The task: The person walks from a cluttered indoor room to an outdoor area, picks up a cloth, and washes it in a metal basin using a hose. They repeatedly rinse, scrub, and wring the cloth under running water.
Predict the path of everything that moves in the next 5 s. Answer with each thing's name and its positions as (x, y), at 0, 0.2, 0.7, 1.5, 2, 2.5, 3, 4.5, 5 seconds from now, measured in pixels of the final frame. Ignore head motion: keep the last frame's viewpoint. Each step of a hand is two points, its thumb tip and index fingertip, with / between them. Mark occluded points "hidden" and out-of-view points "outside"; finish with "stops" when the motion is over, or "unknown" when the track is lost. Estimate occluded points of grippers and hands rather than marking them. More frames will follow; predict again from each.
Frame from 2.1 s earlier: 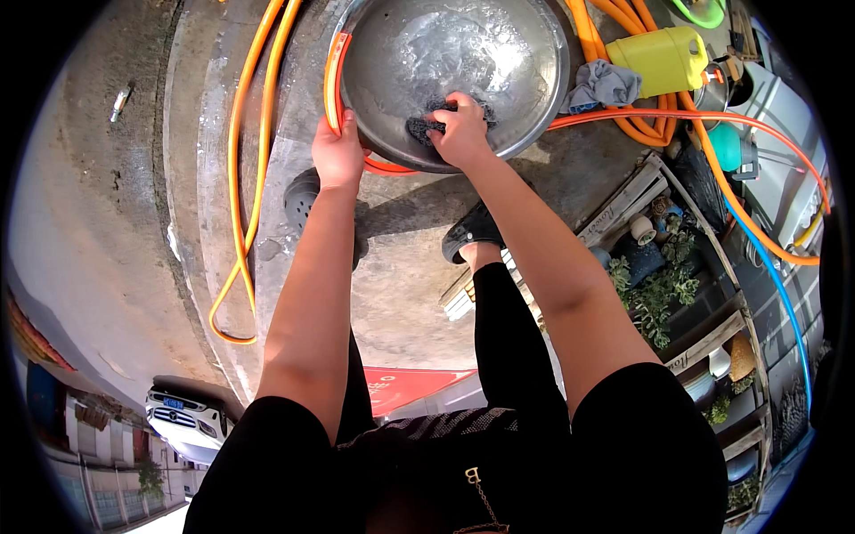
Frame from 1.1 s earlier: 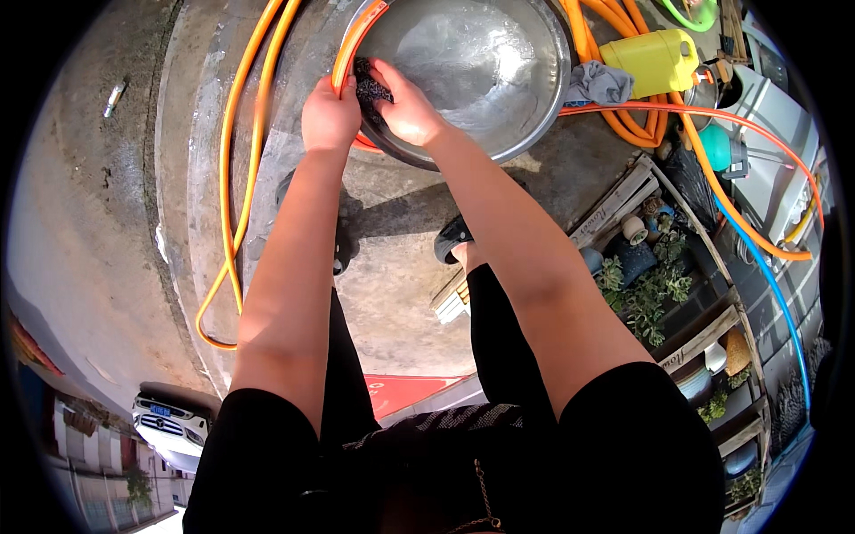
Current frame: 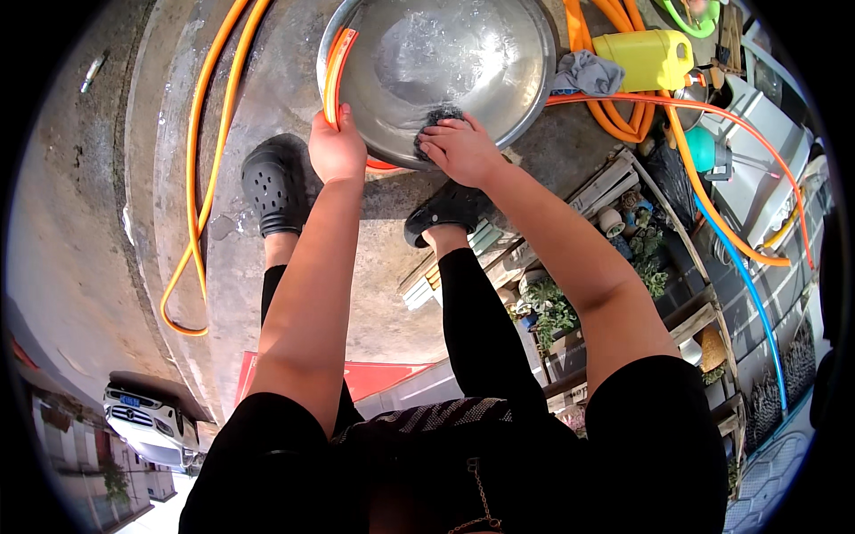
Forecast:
round steel basin: (436, 67) (441, 71) (451, 79) (442, 72) (450, 68) (454, 69) (456, 69) outside (488, 2)
orange water hose: (333, 85) (334, 87) (348, 77) (336, 61) (349, 56) (350, 60) (353, 55) outside outside
steel wool scrubber: (438, 129) (493, 114) (479, 143) (538, 37) (501, 7) (497, 4) (520, 22) (604, 51) (646, 20)
yellow detergent jug: (641, 60) (641, 60) (641, 60) (641, 60) (641, 60) (641, 60) (641, 60) (641, 60) (622, 47)
left hand: (348, 107)/(344, 115) (350, 107)/(344, 115) (358, 100)/(347, 110) (350, 80)/(334, 92) (352, 78)/(334, 87) (357, 77)/(338, 88) (359, 82)/(341, 91) (426, 8)/(404, 1) (389, 5)/outside
right hand: (429, 151)/(425, 130) (455, 138)/(458, 125) (458, 148)/(459, 144) (518, 87)/(512, 71) (508, 37)/(493, 24) (503, 39)/(495, 27) (496, 43)/(492, 34) (605, 42)/(608, 42) (665, 5)/(651, 5)

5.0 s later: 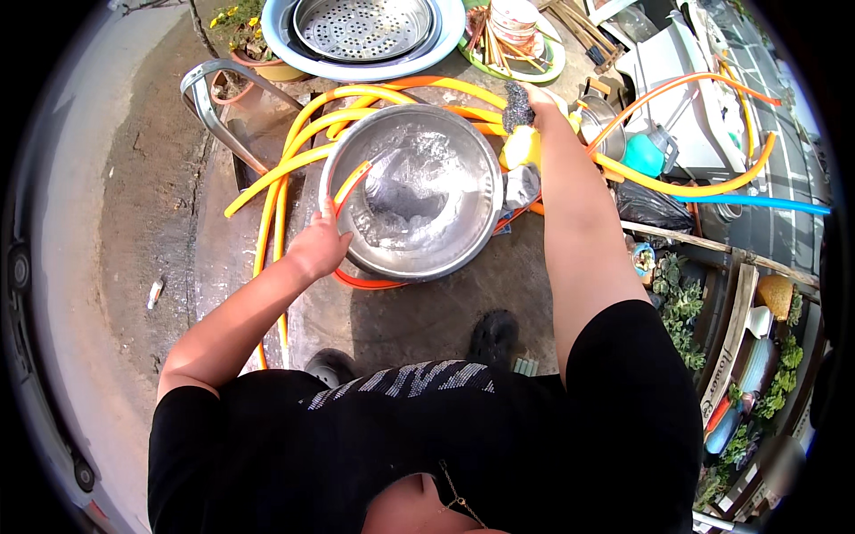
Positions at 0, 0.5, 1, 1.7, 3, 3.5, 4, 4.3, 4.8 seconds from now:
round steel basin: (412, 194) (412, 192) (383, 199) (383, 199) (383, 199) (385, 214) (402, 217) stops
orange water hose: (342, 198) (298, 270) stops
steel wool scrubber: (517, 107) (544, 154) (507, 227) (547, 127) (563, 155) (501, 190) (367, 171) (398, 157) (412, 152)
yellow detergent jug: (525, 144) (532, 135) (516, 140) (492, 148) (498, 167) (549, 158) stops
left hand: (348, 237)/(322, 196) (353, 168)/(342, 143) (533, 115)/(517, 97) (543, 140)/(532, 116) (497, 194)/(476, 152) (414, 117)/(402, 87) (321, 210)/(305, 196) (328, 212)/(313, 204) (329, 215)/(314, 208)
right hand: (515, 80)/(509, 91) (549, 127)/(538, 126) (498, 198)/(494, 182) (559, 121)/(540, 110) (586, 156)/(572, 140) (517, 170)/(499, 163) (367, 201)/(360, 170) (394, 163)/(411, 149) (389, 155)/(412, 151)

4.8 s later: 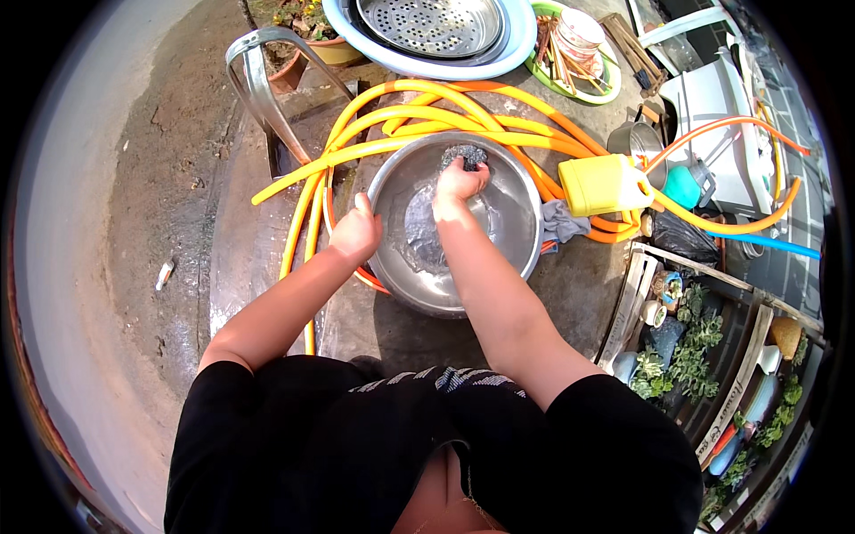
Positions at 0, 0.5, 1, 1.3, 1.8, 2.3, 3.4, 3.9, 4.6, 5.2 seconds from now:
round steel basin: (452, 224) (450, 223) (440, 217) (443, 220) (436, 214) (434, 221) (432, 237) (430, 238) (424, 240) (415, 238)
steel wool scrubber: (464, 160) (511, 231) (482, 249) (417, 304) (471, 284) (504, 263) (418, 199) (357, 199) (427, 147) (484, 199)
left hand: (375, 220)/(359, 210) (377, 212)/(363, 202) (372, 210)/(362, 203) (371, 209)/(362, 200) (380, 227)/(355, 212) (375, 211)/(356, 191) (367, 228)/(356, 201) (372, 226)/(361, 205) stops
right hand: (440, 160)/(463, 159) (495, 250)/(502, 231) (478, 253)/(480, 241) (438, 317)/(424, 291) (485, 303)/(470, 279) (506, 279)/(495, 267) (418, 225)/(411, 198) (387, 223)/(359, 190) (430, 167)/(407, 135) (473, 226)/(463, 198)

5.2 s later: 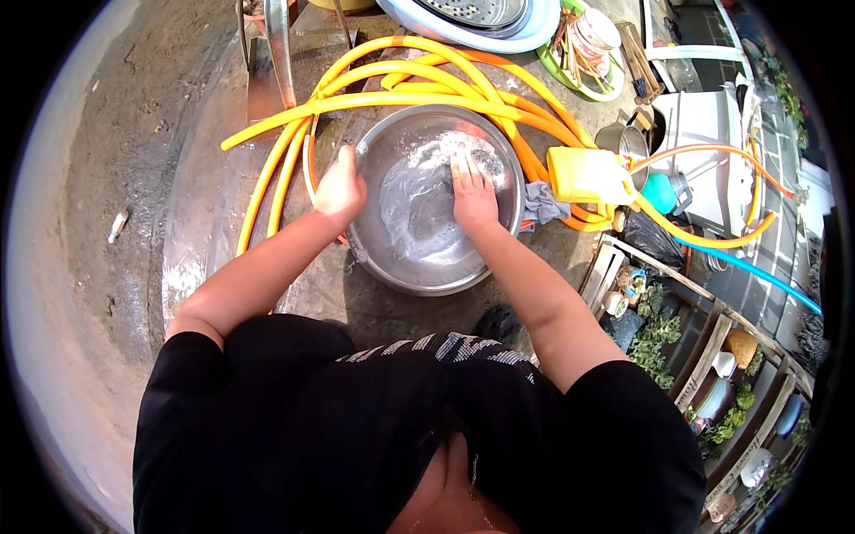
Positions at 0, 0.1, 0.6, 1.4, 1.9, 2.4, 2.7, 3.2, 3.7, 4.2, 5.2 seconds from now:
round steel basin: (433, 199) (430, 200) (431, 192) (431, 192) (431, 192) (431, 192) (431, 192) (431, 192) (431, 192) (431, 192) (506, 171)
orange water hose: (310, 171) (310, 171) (310, 171) (343, 244) (368, 245) (382, 202) (553, 155) (592, 91) (439, 192) (400, 244) (372, 242)
steel wool scrubber: (481, 170) (471, 221) (462, 196) (479, 139) (439, 167) outside stops
left hand: (355, 175)/(349, 157) (356, 177)/(350, 160) (336, 161)/(310, 146) (380, 221)/(374, 233) (402, 192)/(403, 209) (393, 132)/(401, 148) (404, 140)/(414, 150) (393, 140)/(405, 149) (446, 134)/(451, 143) (419, 221)/(420, 234) (400, 207)/(404, 220)
right hand: (456, 195)/(452, 165) (440, 235)/(446, 205) (459, 194)/(464, 172) (470, 148)/(496, 121) (452, 130)/(439, 133) (433, 170)/(410, 170) (539, 176)/(522, 153) (582, 80)/(553, 66) (412, 219)/(408, 215) (449, 157)/(440, 166) (576, 220)/(586, 234)

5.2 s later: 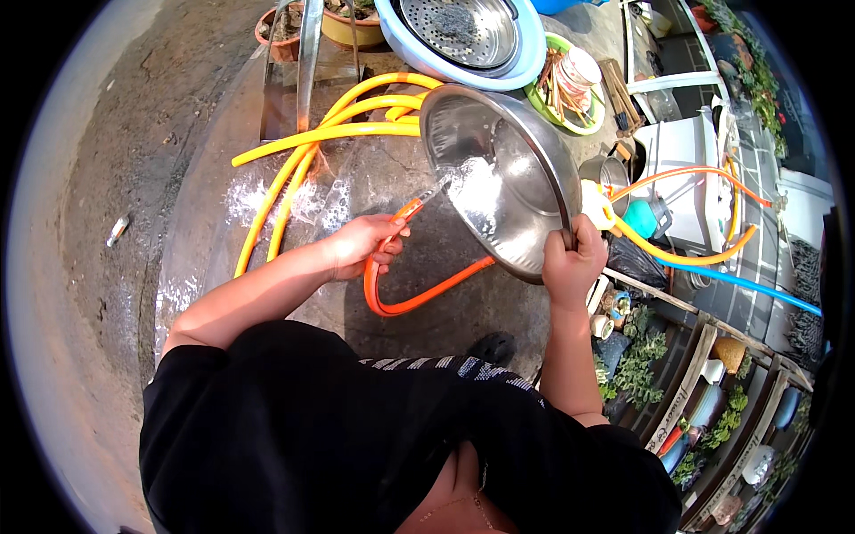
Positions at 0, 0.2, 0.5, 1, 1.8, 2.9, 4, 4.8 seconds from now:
round steel basin: (500, 180) (436, 196) (407, 198) stops
orange water hose: (379, 247) (377, 252) (370, 250) (382, 229) (373, 250) stops
yellow detergent jug: (596, 204) (596, 204) (596, 204) (596, 204) (574, 206) (557, 205) (520, 237) (508, 245)
grey and blue patterned cloth: (536, 231) (536, 231) (536, 231) (532, 232) (430, 212) stops
left hand: (404, 222)/(407, 235) (401, 224)/(404, 235) (376, 217)/(381, 234) (383, 195)/(390, 208) (380, 229)/(384, 239) (375, 219)/(377, 216) (375, 226)/(378, 221) (382, 225)/(385, 220)
right hand: (560, 234)/(569, 245) (508, 228)/(515, 223) (495, 227)/(493, 229) (533, 234)/(541, 231) (604, 207)/(605, 211) (604, 162)/(609, 171) (568, 175)/(562, 199) (559, 182)/(554, 206)

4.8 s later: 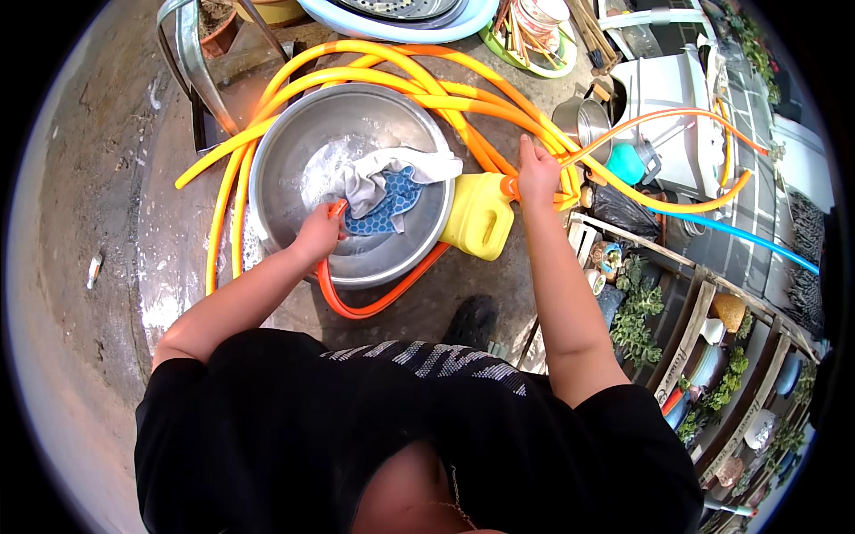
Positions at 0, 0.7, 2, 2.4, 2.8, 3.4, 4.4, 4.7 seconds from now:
orange water hose: (322, 256) (311, 326) stops
yellow detergent jug: (478, 214) (496, 198) stops
grey and blue patterned cloth: (386, 188) (375, 193) (356, 187) (335, 172) (327, 193) (348, 183) (347, 176) (340, 168)
left hand: (336, 215)/(339, 207) (337, 240)/(325, 226) (319, 166)/(330, 171) (307, 160)/(310, 167) (313, 158)/(331, 170) (304, 165)/(293, 158) (321, 213)/(337, 193) (320, 174)/(303, 156)
right hand: (529, 138)/(526, 166) (414, 158)/(420, 167) (392, 160)/(398, 169) (339, 187)/(342, 151) (341, 167)/(348, 170) (384, 173)/(376, 165) (375, 194)/(375, 166) (363, 178)/(369, 152)

